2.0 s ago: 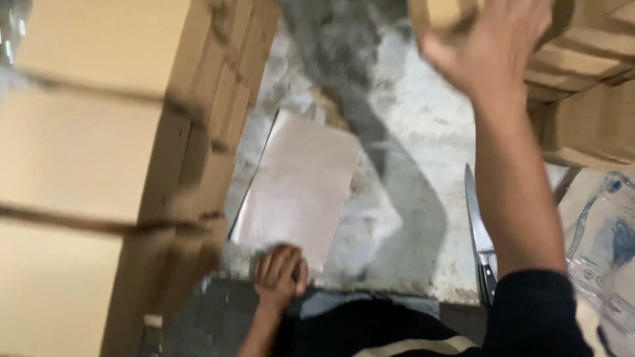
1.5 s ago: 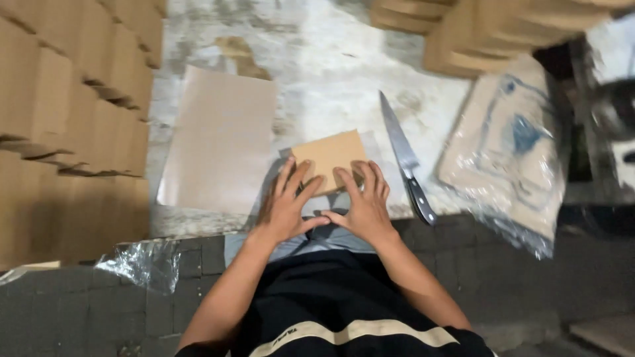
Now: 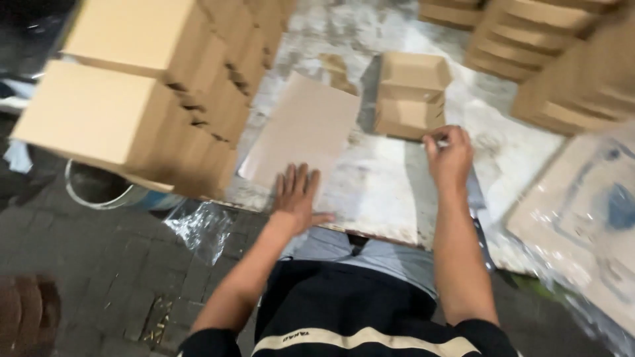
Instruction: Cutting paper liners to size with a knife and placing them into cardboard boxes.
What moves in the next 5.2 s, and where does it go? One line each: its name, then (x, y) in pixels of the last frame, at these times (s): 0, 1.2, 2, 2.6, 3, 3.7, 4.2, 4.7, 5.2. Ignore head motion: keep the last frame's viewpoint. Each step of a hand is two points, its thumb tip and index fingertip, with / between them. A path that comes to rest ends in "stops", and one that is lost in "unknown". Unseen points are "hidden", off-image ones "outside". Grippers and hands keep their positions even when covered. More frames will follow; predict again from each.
stack of brown liner paper: (301, 134) (420, 157) (375, 168) (375, 168) (373, 166) (375, 167) (376, 163) (376, 166) (369, 168)
left hand: (330, 212)/(314, 168) (372, 153)/(362, 122) (338, 203)/(336, 195) (337, 192)/(328, 182) (338, 184)/(330, 172) (342, 178)/(338, 169) (352, 181)/(357, 168) (351, 192)/(351, 165) (334, 212)/(339, 179)
right hand: (425, 138)/(436, 134) (452, 188)/(459, 181) (406, 210)/(420, 206) (400, 204)/(420, 192) (397, 199)/(414, 190) (395, 196)/(407, 188) (373, 182)/(379, 166) (382, 198)/(405, 165) (409, 209)/(430, 180)

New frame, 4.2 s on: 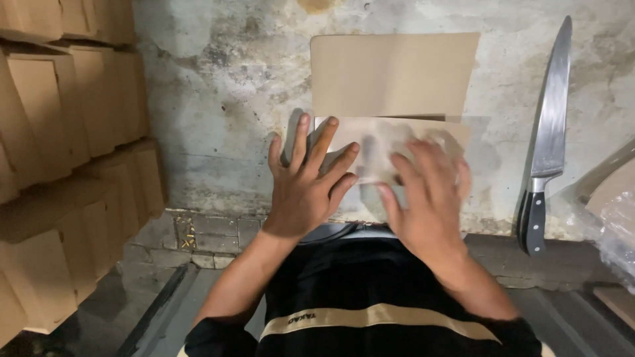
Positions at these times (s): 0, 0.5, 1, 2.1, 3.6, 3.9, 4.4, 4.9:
stack of brown liner paper: (391, 111) (389, 113) (378, 130) (381, 193) (379, 192) (379, 196) stops
left hand: (353, 173)/(359, 149) (353, 185)/(348, 143) (329, 211)/(331, 163) (324, 223)/(322, 210) (326, 208)/(308, 178) (331, 215)/(327, 190) (330, 216)/(330, 186) (345, 209)/(348, 168)
right hand: (387, 175)/(397, 150) (400, 181)/(443, 127) (441, 198)/(486, 157) (438, 208)/(439, 200) (427, 217)/(462, 179) (410, 222)/(430, 199) (377, 228)/(388, 190) (347, 220)/(361, 173)

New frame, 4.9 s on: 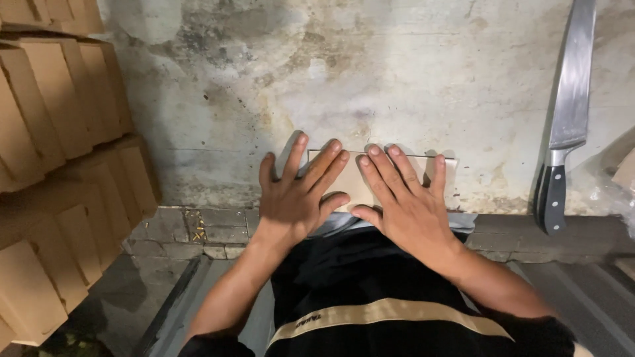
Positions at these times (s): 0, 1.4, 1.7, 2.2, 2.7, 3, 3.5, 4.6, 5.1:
stack of brown liner paper: (377, 182) (373, 140) (377, 134) (377, 134) (385, 141) (386, 138) (393, 129) (408, 188) (410, 186)
black-handled kitchen knife: (569, 119) (553, 136) (479, 216) (439, 229) (435, 216) (419, 194) (430, 202) (428, 216) (436, 210)
left hand: (346, 196)/(346, 153) (336, 196)/(350, 172) (369, 194)/(364, 190) (386, 189)/(388, 178) (397, 200)/(392, 191) (432, 168)/(417, 109) (438, 170)/(431, 104) (441, 198)/(429, 130) (440, 203)/(427, 130)
right hand: (348, 209)/(360, 157) (528, 213)/(556, 188) (480, 277)/(497, 263) (456, 286)/(464, 272) (447, 278)/(456, 259) (428, 260)/(429, 227) (424, 252)/(416, 244) (423, 259)/(419, 260) (423, 253)/(417, 258)

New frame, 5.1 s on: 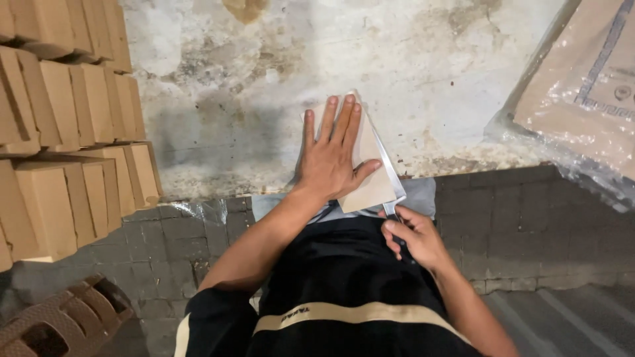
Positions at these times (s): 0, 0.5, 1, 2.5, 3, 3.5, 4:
stack of brown liner paper: (355, 154) (352, 158) (352, 160) (319, 124) (327, 124) (333, 128) (334, 130)
black-handled kitchen knife: (390, 180) (386, 170) (451, 145) (433, 208) (386, 200) (373, 186) (382, 186)
left hand: (382, 163)/(357, 107) (382, 167)/(361, 110) (366, 153)/(350, 106) (312, 139)/(295, 125) (332, 133)/(286, 96) (369, 144)/(362, 100) (369, 151)/(363, 102)
right hand: (382, 216)/(380, 224) (383, 213)/(376, 212) (434, 202)/(430, 190) (437, 250)/(430, 243) (397, 242)/(390, 235) (379, 217)/(372, 212) (384, 218)/(377, 215)

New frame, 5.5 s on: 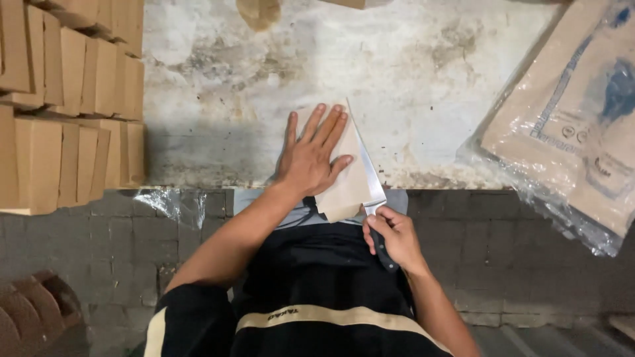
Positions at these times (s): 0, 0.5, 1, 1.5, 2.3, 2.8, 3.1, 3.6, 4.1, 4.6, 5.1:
brown cardboard clamshell box: (345, 3) (345, 3) (345, 3) (345, 3) outside (326, 37) (340, 103) (327, 122) (314, 115) (319, 121) (322, 117)
stack of brown liner paper: (335, 165) (332, 165) (333, 163) (318, 110) (239, 71) (247, 62) (236, 88) (235, 94) stops
cut brown paper liner: hidden hidden hidden hidden hidden hidden (239, 58) (298, 94) (332, 144) stops
black-handled kitchen knife: (371, 183) (370, 177) (406, 178) (420, 93) (423, 91) stops
left hand: (351, 155)/(344, 113) (351, 157)/(345, 116) (348, 154)/(341, 113) (303, 73)/(285, 35) (246, 151)/(246, 122) (251, 103)/(244, 85) (232, 114)/(208, 109) (301, 148)/(299, 139) (316, 191)/(319, 173) (310, 201)/(291, 174) (313, 194)/(302, 164)
right hand: (364, 211)/(366, 223) (363, 205)/(363, 218) (397, 212)/(393, 221) (436, 145)/(443, 119) (350, 17)/outside (378, 96)/(379, 90) (392, 159)/(387, 153) (375, 169)/(371, 166) (381, 172)/(382, 158) (356, 178)/(373, 159) (361, 172)/(365, 153)

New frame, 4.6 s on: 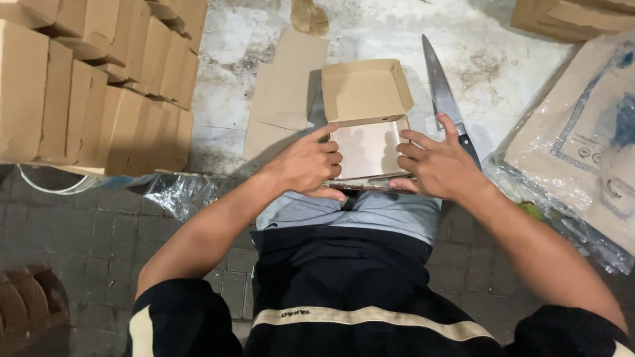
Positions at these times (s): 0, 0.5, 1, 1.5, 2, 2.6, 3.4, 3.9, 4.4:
brown cardboard clamshell box: (366, 121) (366, 119) (367, 117) (376, 147) (367, 145) (359, 152) outside outside outside
left hand: (344, 198)/(327, 172) (347, 192)/(338, 164) (327, 91)/(310, 80) (330, 150)/(347, 142) (339, 184)/(345, 158) (333, 187)/(318, 154) (247, 142)/(237, 127) (255, 140)/(247, 130) (236, 137)/(238, 133)
right hand: (388, 179)/(404, 164) (391, 176)/(396, 159) (386, 184)/(412, 139) (383, 179)/(409, 150) (385, 183)/(419, 154) (404, 165)/(412, 150) outside outside outside

